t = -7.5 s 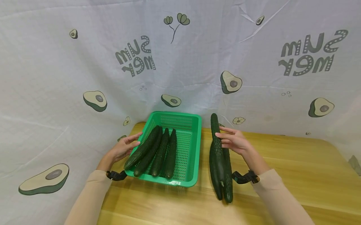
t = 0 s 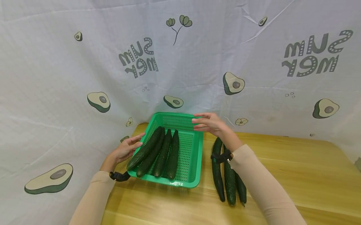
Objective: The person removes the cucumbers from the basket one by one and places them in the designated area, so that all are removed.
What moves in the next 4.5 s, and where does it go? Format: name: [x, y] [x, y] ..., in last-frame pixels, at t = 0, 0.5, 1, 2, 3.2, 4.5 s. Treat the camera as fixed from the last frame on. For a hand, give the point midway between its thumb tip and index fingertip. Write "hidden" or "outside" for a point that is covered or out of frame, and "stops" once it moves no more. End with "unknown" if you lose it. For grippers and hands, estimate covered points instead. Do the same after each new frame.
long cucumber with pointed tip: [174, 155] [174, 155] [174, 155] [174, 155] [174, 155] [175, 147]
right hand: [201, 118] [193, 121] [187, 128] [185, 140] [183, 146] [184, 133]

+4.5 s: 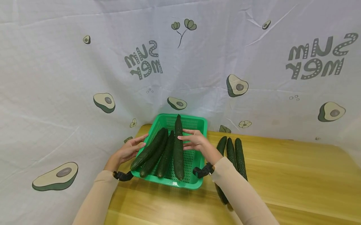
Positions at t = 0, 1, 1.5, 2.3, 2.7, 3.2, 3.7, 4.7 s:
long cucumber with pointed tip: [178, 148] [195, 147] [205, 149] [219, 154] [226, 155] [238, 158] [245, 162] [252, 171]
right hand: [187, 134] [204, 132] [215, 133] [229, 138] [235, 139] [247, 143] [254, 147] [258, 154]

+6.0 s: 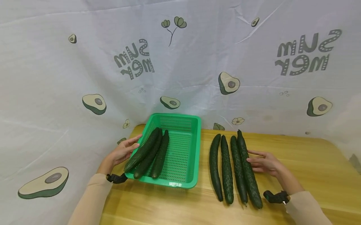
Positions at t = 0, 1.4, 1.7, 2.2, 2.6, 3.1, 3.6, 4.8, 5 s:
right hand: [255, 157] [259, 160] [261, 159] [263, 158] [260, 146] [245, 126] [216, 115] [168, 128] [165, 131]

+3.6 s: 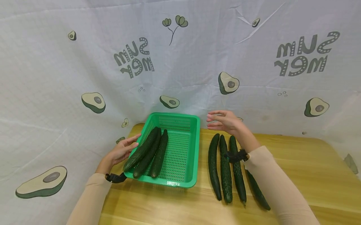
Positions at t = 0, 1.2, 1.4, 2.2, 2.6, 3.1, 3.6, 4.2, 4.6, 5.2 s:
right hand: [216, 115] [167, 128] [165, 130] [160, 135] [159, 135] stops

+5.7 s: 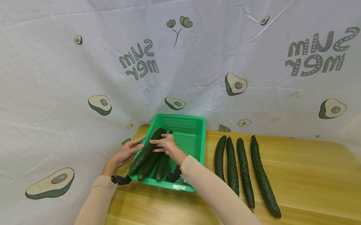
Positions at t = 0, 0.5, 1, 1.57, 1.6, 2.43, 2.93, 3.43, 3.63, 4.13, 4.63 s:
thick curved cucumber: [147, 153] [147, 150] [150, 149] [159, 145] [160, 144] [179, 147] [192, 148] [203, 150] [208, 151] [219, 155] [237, 157]
right hand: [162, 137] [162, 136] [165, 133] [174, 129] [174, 129] [193, 130] [206, 133] unknown

